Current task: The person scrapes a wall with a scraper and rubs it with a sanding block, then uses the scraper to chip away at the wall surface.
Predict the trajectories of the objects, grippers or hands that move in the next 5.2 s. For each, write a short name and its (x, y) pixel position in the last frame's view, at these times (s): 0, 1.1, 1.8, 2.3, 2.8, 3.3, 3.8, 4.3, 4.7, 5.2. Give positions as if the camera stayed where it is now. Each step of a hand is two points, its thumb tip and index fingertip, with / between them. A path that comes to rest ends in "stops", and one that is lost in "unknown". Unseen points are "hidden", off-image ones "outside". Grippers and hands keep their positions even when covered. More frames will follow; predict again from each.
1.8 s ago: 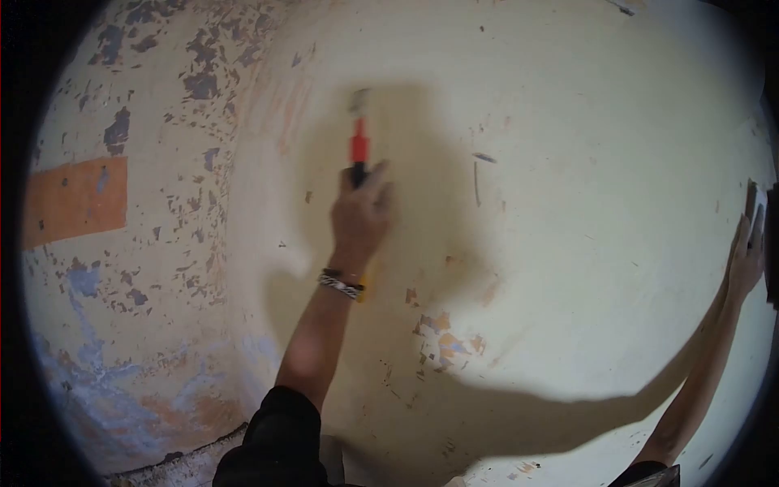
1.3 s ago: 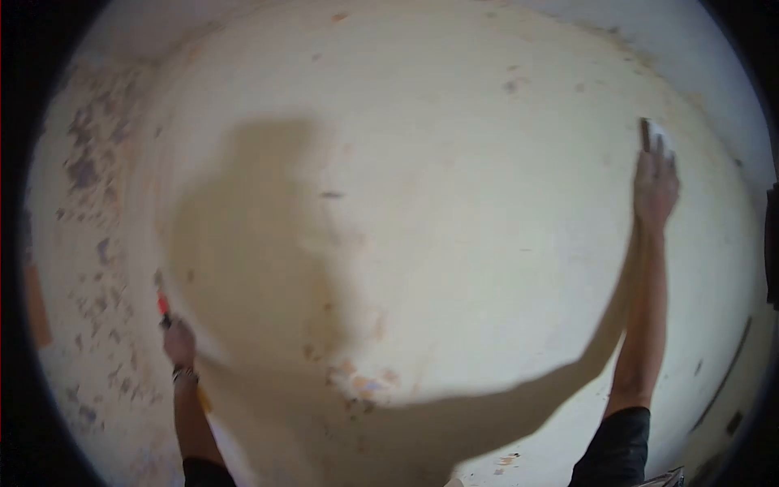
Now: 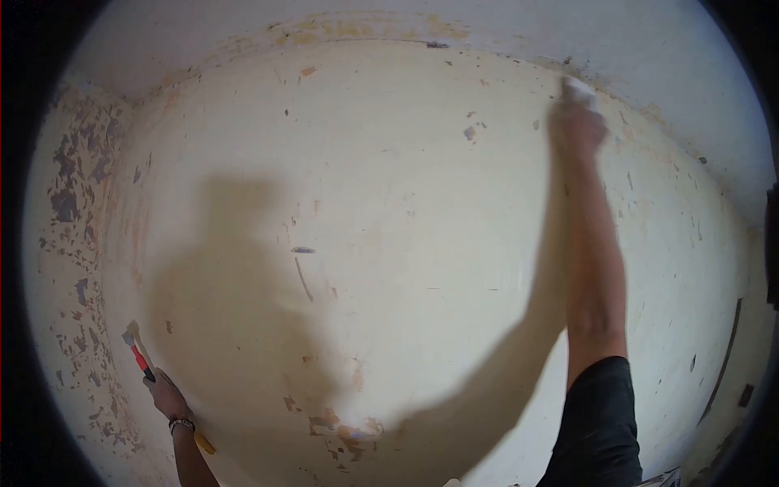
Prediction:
white sanding block: (578, 95) (381, 60) (628, 147) (441, 112) (398, 88) (436, 104) (314, 259) (358, 413) (536, 226) (497, 271)
right hand: (560, 99)/(567, 93) (371, 84)/(376, 60) (619, 146)/(630, 135) (442, 139)/(428, 109) (393, 108)/(378, 78) (437, 128)/(422, 98) (348, 291)/(331, 277) (385, 432)/(351, 424) (521, 263)/(517, 228) (503, 311)/(494, 285)

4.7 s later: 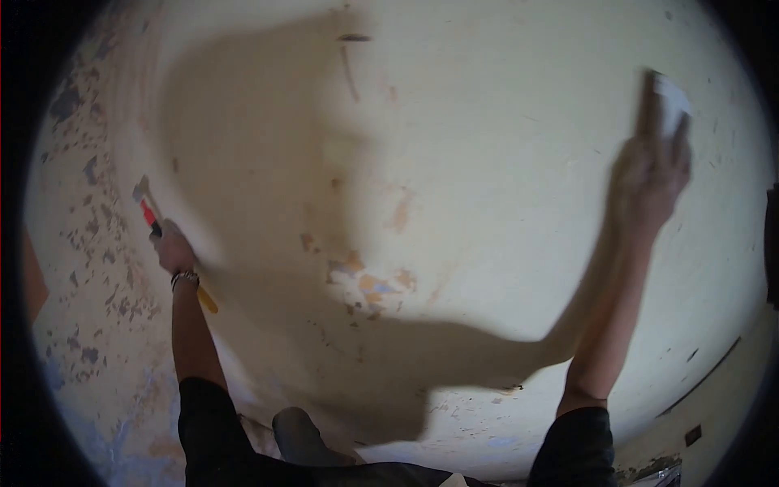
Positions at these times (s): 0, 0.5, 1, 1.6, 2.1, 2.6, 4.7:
long scraper with red, black and yellow handle: (161, 236) (164, 237) (165, 234) (162, 227) (160, 221) (158, 230) (175, 261)
white sanding block: (666, 107) (607, 134) (559, 263) (661, 272) (565, 327) (499, 357) (613, 387)
left hand: (168, 221)/(162, 227) (169, 222)/(167, 225) (170, 217)/(163, 226) (175, 214)/(166, 219) (172, 215)/(165, 220) (172, 220)/(166, 222) (185, 211)/(183, 213)
right hand: (636, 139)/(644, 97) (597, 184)/(602, 148) (555, 301)/(555, 274) (636, 299)/(649, 278) (552, 350)/(558, 333) (490, 373)/(497, 363) (595, 389)/(609, 390)

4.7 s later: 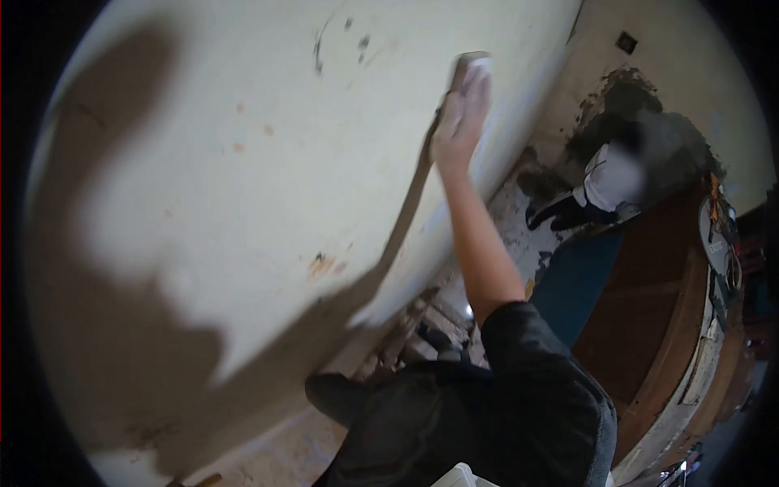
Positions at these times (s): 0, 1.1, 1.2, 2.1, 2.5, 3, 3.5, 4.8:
long scraper with red, black and yellow handle: (195, 483) outside outside outside outside (175, 479) outside outside
white sanding block: (472, 78) (389, 150) (380, 159) (230, 283) hidden hidden hidden hidden

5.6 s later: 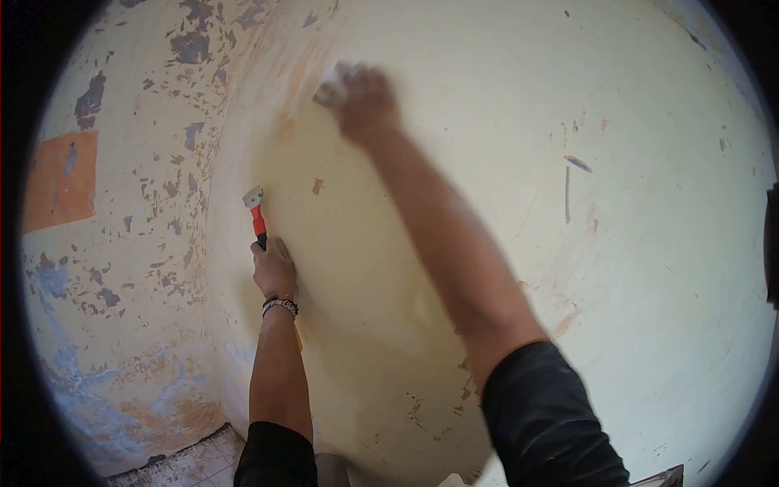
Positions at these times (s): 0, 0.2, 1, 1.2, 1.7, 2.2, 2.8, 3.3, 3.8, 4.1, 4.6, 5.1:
long scraper with red, black and yellow handle: (265, 251) (265, 248) (265, 248) (264, 248) (264, 247) (266, 248) (249, 261) (440, 205) (407, 471) (367, 224) (438, 406) (359, 300)
white sanding block: (341, 85) (348, 66) outside outside outside (408, 5) (700, 77) (703, 133) (709, 165) (698, 312) (691, 323) (691, 323)
left hand: (279, 241)/(275, 245) (280, 241)/(275, 244) (278, 236)/(275, 239) (278, 239)/(275, 241) (279, 240)/(277, 248) (279, 239)/(274, 239) (273, 247)/(265, 249) (443, 193)/(433, 173) (428, 467)/(408, 427) (377, 249)/(361, 200) (453, 412)/(431, 373) (356, 376)/(343, 316)
right hand: (351, 93)/(335, 73) outside outside outside outside (416, 12)/outside (698, 101)/(701, 74) (697, 168)/(705, 131) (705, 205)/(714, 170) (688, 338)/(700, 313) (683, 354)/(693, 328) (681, 353)/(693, 330)

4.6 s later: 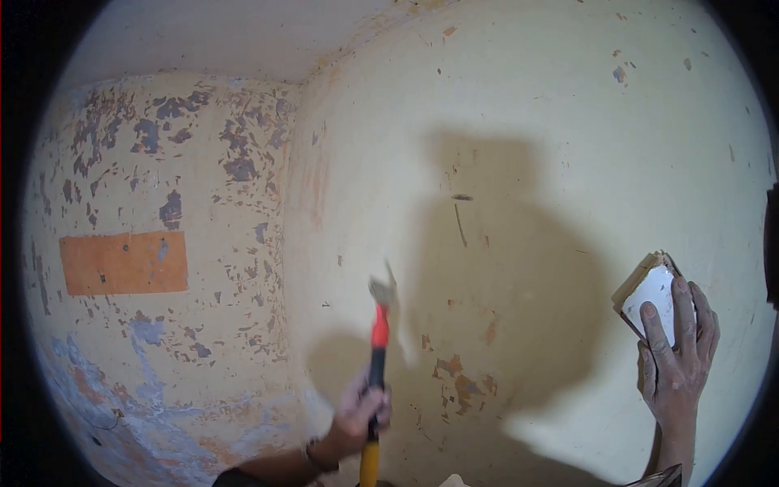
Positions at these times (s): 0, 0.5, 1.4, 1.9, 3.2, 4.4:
long scraper with red, black and yellow handle: (376, 384) (334, 317) (335, 162) (333, 120) (299, 288) (314, 284)
white sanding block: (651, 300) (652, 300) (650, 299) (650, 297) (666, 288) (622, 169)
left hand: (378, 385)/(379, 364) (332, 361)/(327, 327) (331, 198)/(326, 164) (331, 149)/(327, 121) (309, 306)/(298, 302) (325, 300)/(317, 298)
right hand: (655, 341)/(651, 306) (655, 340)/(650, 308) (655, 339)/(650, 305) (655, 338)/(650, 304) (667, 323)/(669, 282) (629, 204)/(620, 169)

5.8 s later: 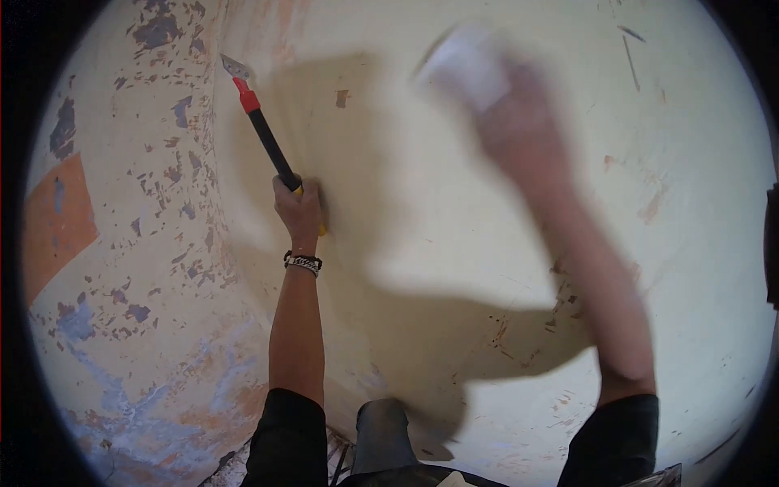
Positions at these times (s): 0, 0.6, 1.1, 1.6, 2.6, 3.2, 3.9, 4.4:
long scraper with red, black and yellow handle: (273, 149) (260, 149) (258, 160) (271, 170) (283, 195) (276, 179) (265, 170) hidden
white sanding block: (465, 71) hidden (669, 326) (669, 366) (673, 410) (691, 390) (689, 419) hidden
left hand: (306, 180)/(295, 180) (297, 171)/(283, 172) (293, 173)/(278, 167) (293, 170)/(284, 161) (285, 168)/(272, 159) (288, 164)/(275, 166) (278, 156)/(263, 160) unknown

